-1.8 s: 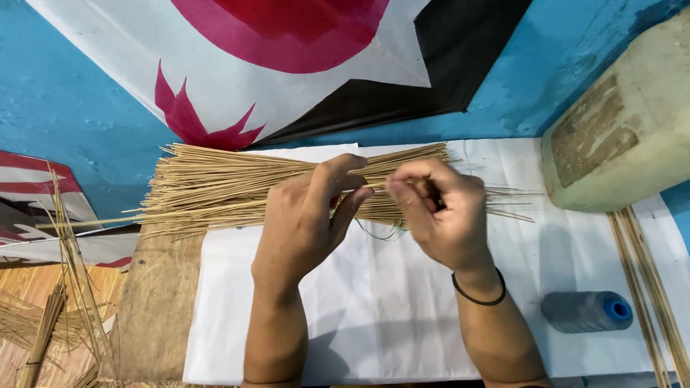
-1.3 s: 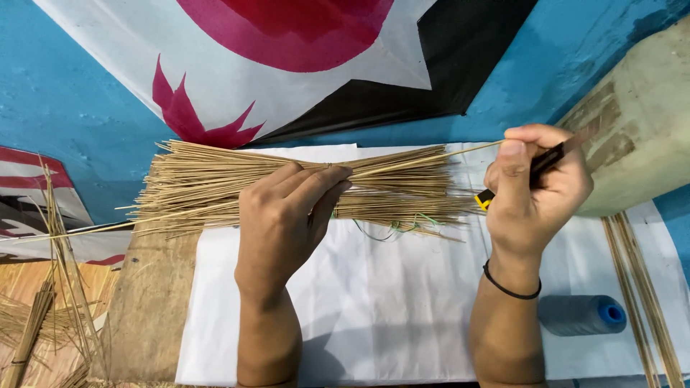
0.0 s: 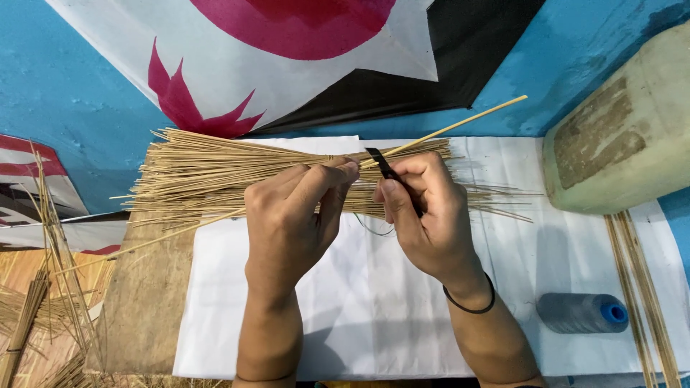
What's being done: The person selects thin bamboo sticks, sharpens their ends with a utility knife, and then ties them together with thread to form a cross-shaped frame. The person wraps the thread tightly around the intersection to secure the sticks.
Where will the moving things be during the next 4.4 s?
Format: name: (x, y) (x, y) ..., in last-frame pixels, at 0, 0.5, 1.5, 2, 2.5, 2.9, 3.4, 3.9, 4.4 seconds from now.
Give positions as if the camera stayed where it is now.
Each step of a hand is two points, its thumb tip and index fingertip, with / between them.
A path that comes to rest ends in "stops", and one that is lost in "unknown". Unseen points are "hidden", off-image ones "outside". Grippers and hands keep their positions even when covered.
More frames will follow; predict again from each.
thin bamboo stick: (307, 181) (316, 186) (303, 174) (139, 143) (308, 57) (329, 161) (438, 117) (400, 116) (392, 116)
black and yellow utility knife: (392, 178) (377, 179) (430, 175) (423, 190) (388, 196) (525, 164) (584, 163) (587, 161) (578, 159)
left hand: (337, 169)/(343, 182) (347, 177)/(324, 179) (337, 159)/(334, 160) (357, 151)/(326, 122) (350, 152)/(362, 142) (322, 166)/(334, 161) (126, 129)/(109, 107) (192, 116)/(192, 92) (215, 119)/(225, 109)
right hand: (390, 181)/(391, 181) (375, 186)/(378, 184) (416, 169)/(423, 164) (392, 168)/(392, 163) (363, 188)/(354, 193) (531, 124)/(519, 92) (649, 120)/(602, 124) (646, 117)/(614, 118) (630, 114)/(596, 110)

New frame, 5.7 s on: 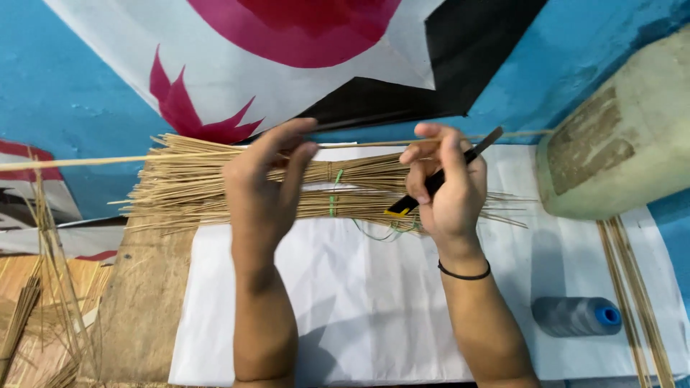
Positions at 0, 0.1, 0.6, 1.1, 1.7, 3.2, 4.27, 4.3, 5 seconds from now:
thin bamboo stick: (270, 150) (269, 147) (244, 150) (204, 171) (183, 180) (186, 171) (179, 181) (178, 182) (422, 122)
black and yellow utility knife: (444, 172) (481, 167) (527, 165) (468, 168) (442, 198) (399, 205) (385, 186) (385, 186) (537, 213)
left hand: (314, 143)/(312, 123) (286, 137)/(284, 119) (328, 144)/(328, 119) (338, 159)/(331, 131) (357, 184)/(355, 165) (363, 180)/(356, 194) (360, 177)/(354, 196) (361, 177)/(353, 196) (428, 311)/(431, 328)
right hand: (454, 134)/(424, 131) (493, 127)/(462, 118) (446, 143)/(420, 145) (394, 165)/(377, 160) (431, 202)/(359, 182) (384, 197)/(357, 231) (375, 195)/(353, 234) (375, 194)/(354, 234) (414, 203)/(398, 167)

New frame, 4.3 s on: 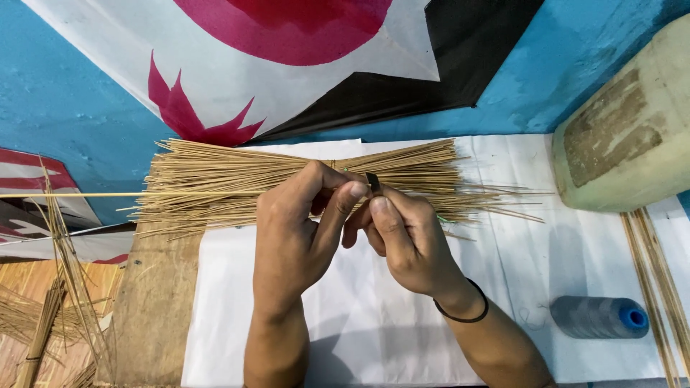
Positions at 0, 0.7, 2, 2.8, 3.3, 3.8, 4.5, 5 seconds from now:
thin bamboo stick: (167, 195) (426, 119) (398, 160) (318, 182) (319, 195) (319, 192) (278, 200) (290, 223)
black and yellow utility knife: (376, 199) (464, 206) (548, 172) (507, 147) (555, 173) (530, 179) stops
left hand: (358, 183)/(352, 202) (438, 315)/(441, 332) (327, 183)/(340, 166) (333, 175)/(337, 164) (336, 192)/(341, 186) (332, 191)/(345, 182) (323, 185)/(334, 169) (298, 223)/(305, 210)
right hand: (375, 200)/(355, 240) (417, 208)/(400, 168) (597, 114)/(574, 93) (539, 123)/(524, 126) (517, 151)/(501, 150) (456, 154)/(450, 144) (359, 202)/(367, 198) (408, 179)/(409, 179)

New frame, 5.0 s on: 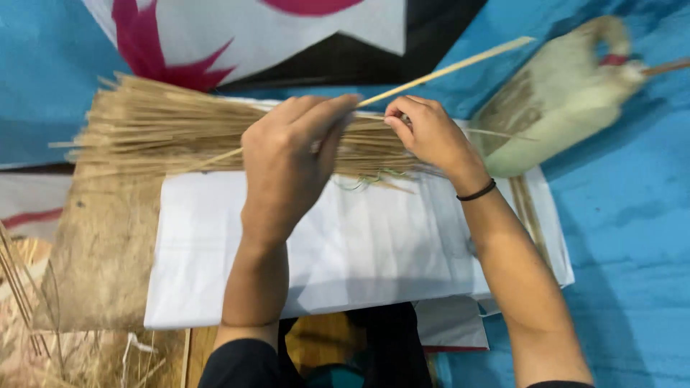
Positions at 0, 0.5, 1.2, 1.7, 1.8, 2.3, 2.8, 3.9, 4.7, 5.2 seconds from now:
thin bamboo stick: (340, 111) (241, 315) (256, 315) outside outside outside outside outside (368, 375) (369, 365)
thin bamboo stick: (394, 119) (416, 122) (472, 132) (318, 383) outside outside outside outside outside outside
left hand: (347, 111)/(354, 100) (223, 354)/(217, 334) (254, 332)/(264, 299) outside/(335, 382) outside outside outside outside/(379, 373) (371, 381)/(368, 363) (369, 377)/(367, 361)
right hand: (390, 120)/(390, 120) (328, 146)/(328, 141) (498, 153)/(482, 141) outside outside outside outside outside outside outside

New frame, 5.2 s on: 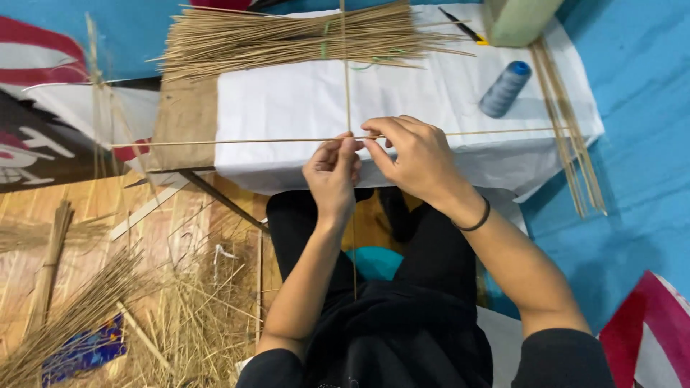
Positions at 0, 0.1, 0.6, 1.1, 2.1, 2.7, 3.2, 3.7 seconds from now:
thin bamboo stick: (350, 135) (348, 136) (350, 137) (350, 137) (344, 138) (342, 136) (341, 137) (300, 162)
thin bamboo stick: (345, 138) (345, 138) (346, 141) (344, 139) (341, 139) (342, 140) (341, 139) (296, 135)
left hand: (350, 138)/(351, 137) (350, 137)/(352, 138) (352, 141)/(355, 140) (347, 141)/(352, 134) (344, 139)/(353, 135) (340, 138)/(351, 139) (339, 137)/(352, 138) (291, 136)/(297, 135)
right hand: (367, 138)/(364, 131) (364, 137)/(359, 133) (365, 136)/(359, 138) (370, 132)/(359, 134) (365, 133)/(356, 134) (363, 135)/(354, 136) (361, 133)/(347, 135) (409, 179)/(405, 178)

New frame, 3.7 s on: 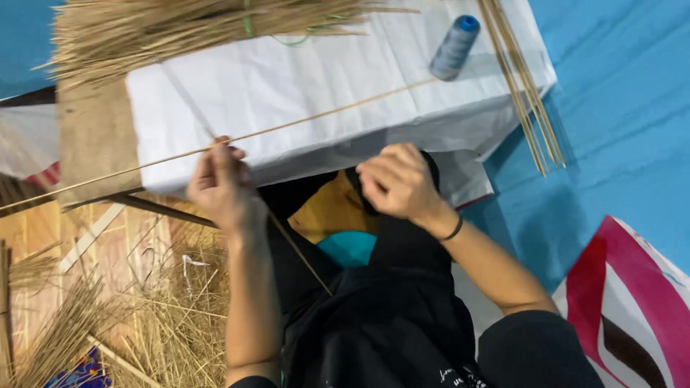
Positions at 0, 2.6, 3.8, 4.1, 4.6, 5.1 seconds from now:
thin bamboo stick: (237, 172) hidden (294, 212) (293, 211) (293, 212) (291, 202)
thin bamboo stick: (224, 142) (248, 135) (327, 187) (326, 189) (324, 187) (319, 184)
left hand: (218, 145)/(227, 143) (243, 138)/(258, 154) (332, 190)/(330, 213) (327, 192)/(328, 212) (320, 188)/(331, 211) (321, 187)/(323, 205)

